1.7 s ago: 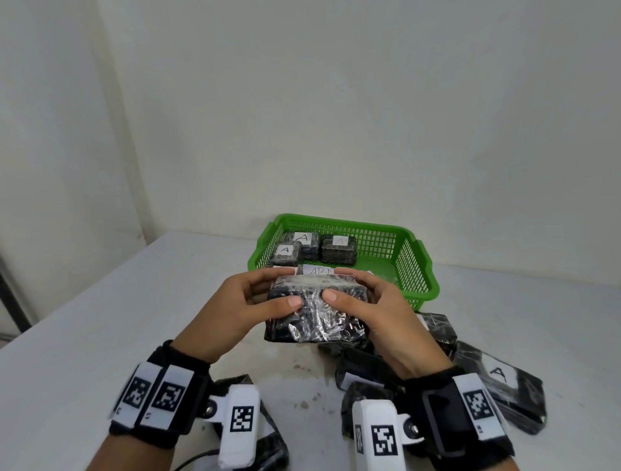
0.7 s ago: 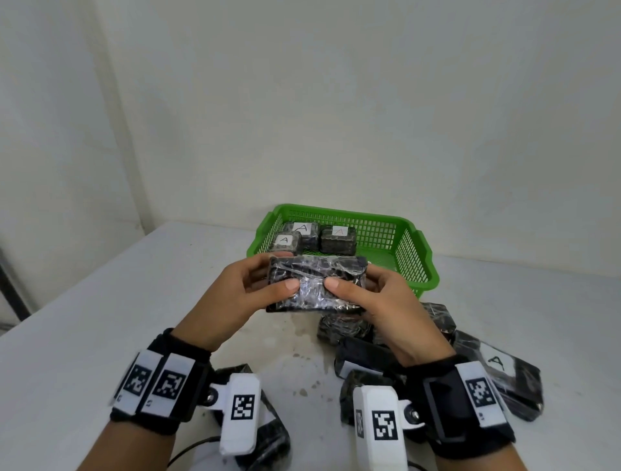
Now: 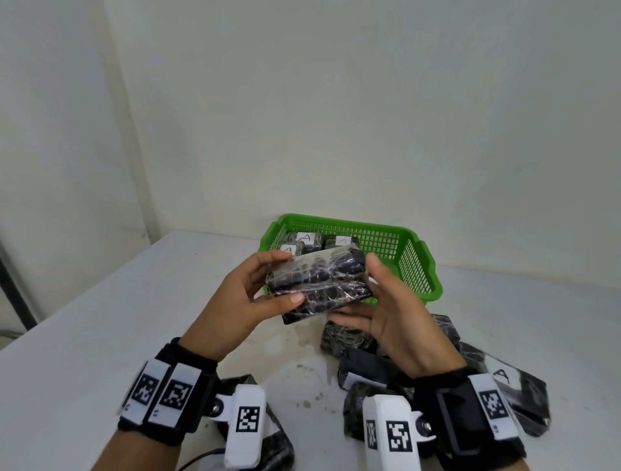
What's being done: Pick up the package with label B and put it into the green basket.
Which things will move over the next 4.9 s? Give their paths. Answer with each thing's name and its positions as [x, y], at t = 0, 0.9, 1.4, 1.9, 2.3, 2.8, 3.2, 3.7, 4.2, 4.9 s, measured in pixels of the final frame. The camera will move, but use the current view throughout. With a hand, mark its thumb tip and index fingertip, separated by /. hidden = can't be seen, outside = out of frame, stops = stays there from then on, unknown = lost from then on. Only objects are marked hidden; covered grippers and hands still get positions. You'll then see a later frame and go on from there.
black wrapped package labelled B: [319, 283] [327, 293] [316, 294] [322, 290] [322, 288] [321, 288] [317, 293] [322, 283] [350, 239] [337, 258]
left hand: [296, 302]/[292, 261] [308, 301]/[301, 260] [311, 304]/[305, 266] [318, 331]/[296, 242] [313, 316]/[300, 252] [309, 291]/[311, 266] [307, 285]/[317, 272] [291, 240]/[317, 279] [333, 229]/[336, 237] [268, 246]/[270, 247]
right hand: [366, 257]/[340, 264] [332, 289]/[327, 268] [325, 304]/[327, 262] [325, 285]/[324, 276] [347, 269]/[320, 279] [336, 291]/[325, 273] [327, 303]/[318, 276] [328, 278]/[332, 251] [360, 240]/[354, 236] [340, 252]/[348, 259]

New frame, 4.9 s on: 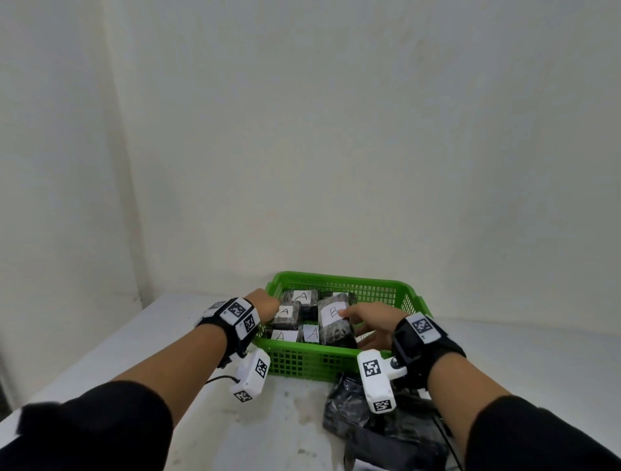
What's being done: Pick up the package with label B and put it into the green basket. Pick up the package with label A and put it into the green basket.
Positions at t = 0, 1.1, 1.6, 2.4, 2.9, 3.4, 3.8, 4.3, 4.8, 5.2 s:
black wrapped package labelled B: [336, 320] [390, 293] [527, 326] outside outside stops
small black package with red A label: [388, 454] [388, 454] [388, 454] [388, 454] [388, 454] [388, 454] [363, 422] [349, 387] [313, 327] [322, 340]
left hand: [265, 308]/[266, 310] [384, 276]/[363, 285] [564, 314]/[526, 329] outside [596, 366]/[560, 342] [402, 396]/[396, 350] outside/[363, 439] [360, 391]/[357, 391] [302, 349]/[303, 316] [303, 369]/[306, 339]
right hand: [339, 313]/[347, 319] [401, 283]/[398, 290] [562, 319]/[551, 328] outside outside [400, 393]/[403, 344] [380, 461]/[381, 439] [372, 407]/[378, 394] [319, 358]/[331, 322] [320, 371]/[330, 343]

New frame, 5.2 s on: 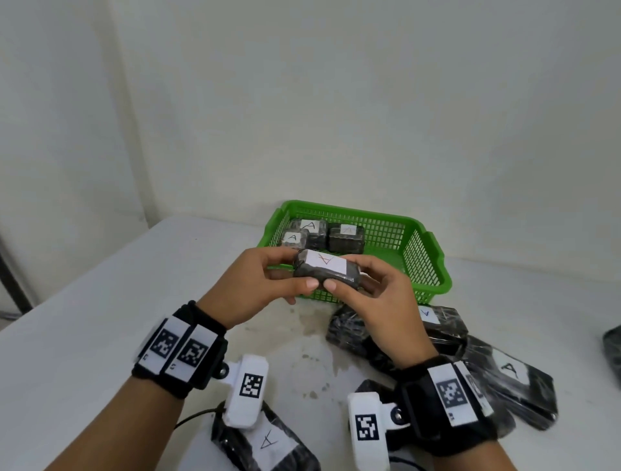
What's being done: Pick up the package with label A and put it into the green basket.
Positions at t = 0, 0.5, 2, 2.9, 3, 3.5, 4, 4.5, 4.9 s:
small black package with red A label: [327, 268] [333, 274] [337, 289] [340, 296] [340, 296] [341, 293] stops
left hand: [312, 284]/[316, 258] [307, 282]/[315, 260] [314, 288]/[319, 255] [318, 313]/[324, 273] [317, 312]/[322, 272] [314, 306]/[319, 267] [314, 304]/[320, 263] [313, 306]/[321, 265] [313, 302]/[317, 261]
right hand: [329, 286]/[341, 262] [334, 291]/[343, 260] [332, 292]/[341, 264] [324, 292]/[327, 275] [324, 291]/[328, 273] [328, 292]/[333, 273] [334, 286]/[333, 269] stops

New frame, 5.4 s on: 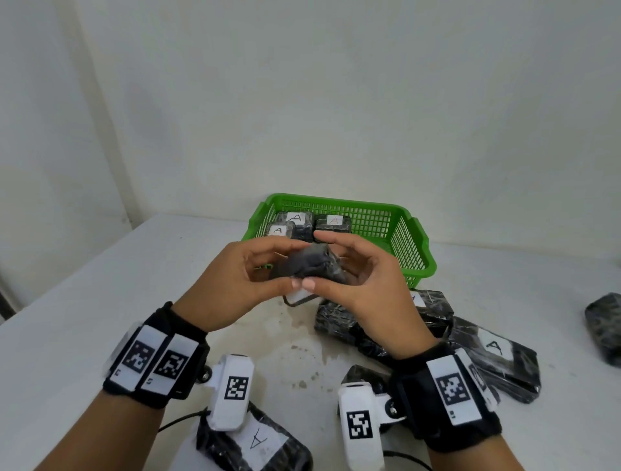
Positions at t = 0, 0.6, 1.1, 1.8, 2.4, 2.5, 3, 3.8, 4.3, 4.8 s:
small black package with red A label: [310, 269] [306, 271] [305, 271] [313, 263] [311, 278] [313, 278] [312, 277] [304, 268] [324, 272] [333, 260]
left hand: [301, 284]/[308, 244] [305, 292]/[311, 252] [306, 287]/[308, 253] [309, 293]/[305, 225] [308, 300]/[310, 261] [309, 301]/[311, 263] [308, 299]/[310, 262] [296, 264]/[301, 236] [306, 281]/[312, 248] [307, 252]/[315, 245]
right hand: [311, 286]/[322, 239] [310, 269]/[308, 251] [312, 272]/[303, 254] [326, 270]/[330, 242] [306, 277]/[303, 270] [308, 278]/[301, 271] [314, 278]/[306, 273] [321, 275]/[317, 254] [332, 262]/[338, 253] [347, 253]/[347, 243]

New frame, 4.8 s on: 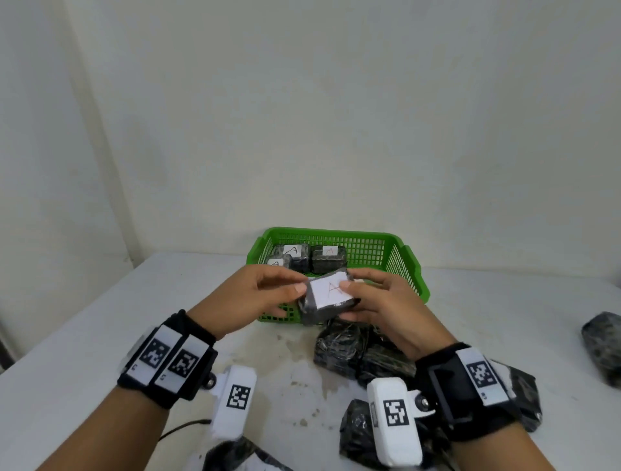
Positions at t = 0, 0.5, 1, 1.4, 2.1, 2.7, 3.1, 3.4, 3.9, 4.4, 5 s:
small black package with red A label: [328, 294] [345, 272] [316, 289] [314, 291] hidden hidden hidden hidden hidden hidden hidden
large black wrapped package labelled A: hidden [421, 420] [421, 420] [421, 420] [421, 420] [454, 434] [458, 420] [437, 341] [330, 290] [319, 300] [314, 303]
medium black wrapped package: [386, 365] [386, 365] [386, 365] [386, 365] [386, 365] [396, 363] [404, 362] [409, 360] [332, 327] [300, 385] [300, 385]
left hand: [302, 287]/[310, 280] [275, 247]/[258, 242] [257, 255]/[257, 259] [261, 254]/[259, 258] [311, 283]/[313, 251] [438, 424]/[421, 375] [439, 450]/[434, 380] [414, 338]/[413, 313] [322, 295]/[319, 277] [302, 304]/[303, 285] [300, 314]/[296, 281]
right hand: [341, 286]/[341, 276] [351, 265]/[356, 268] [322, 285]/[329, 288] [320, 287]/[333, 287] [350, 283]/[360, 255] [456, 421]/[436, 374] [466, 448]/[439, 384] [438, 357]/[428, 319] [331, 288]/[331, 278] [333, 301]/[335, 281] [331, 316]/[337, 275]

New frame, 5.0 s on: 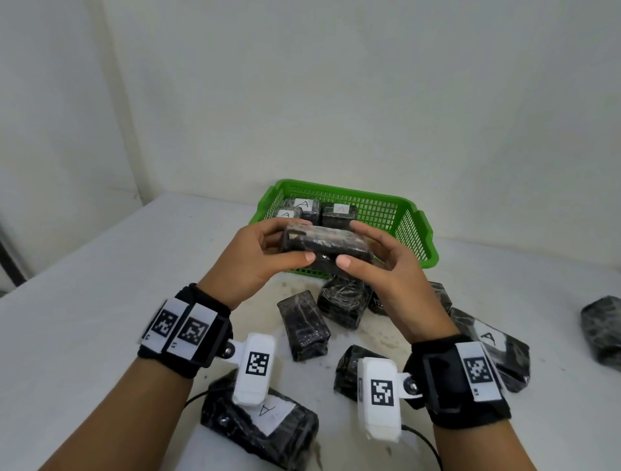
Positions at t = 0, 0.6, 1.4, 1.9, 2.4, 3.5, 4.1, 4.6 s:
large black wrapped package labelled A: [326, 249] [335, 268] [332, 247] [335, 262] [327, 260] [322, 256] [328, 248] [336, 249]
left hand: [310, 259]/[309, 227] [317, 266]/[321, 234] [312, 268]/[314, 228] [319, 274]/[325, 240] [310, 271]/[316, 237] [310, 259]/[313, 233] [307, 265]/[308, 230] [328, 275]/[320, 230]
right hand: [341, 264]/[350, 226] [340, 261]/[348, 243] [358, 245]/[340, 247] [334, 270]/[343, 246] [340, 278]/[351, 241] [336, 272]/[343, 245] [371, 232]/[350, 220] [342, 254]/[329, 243]

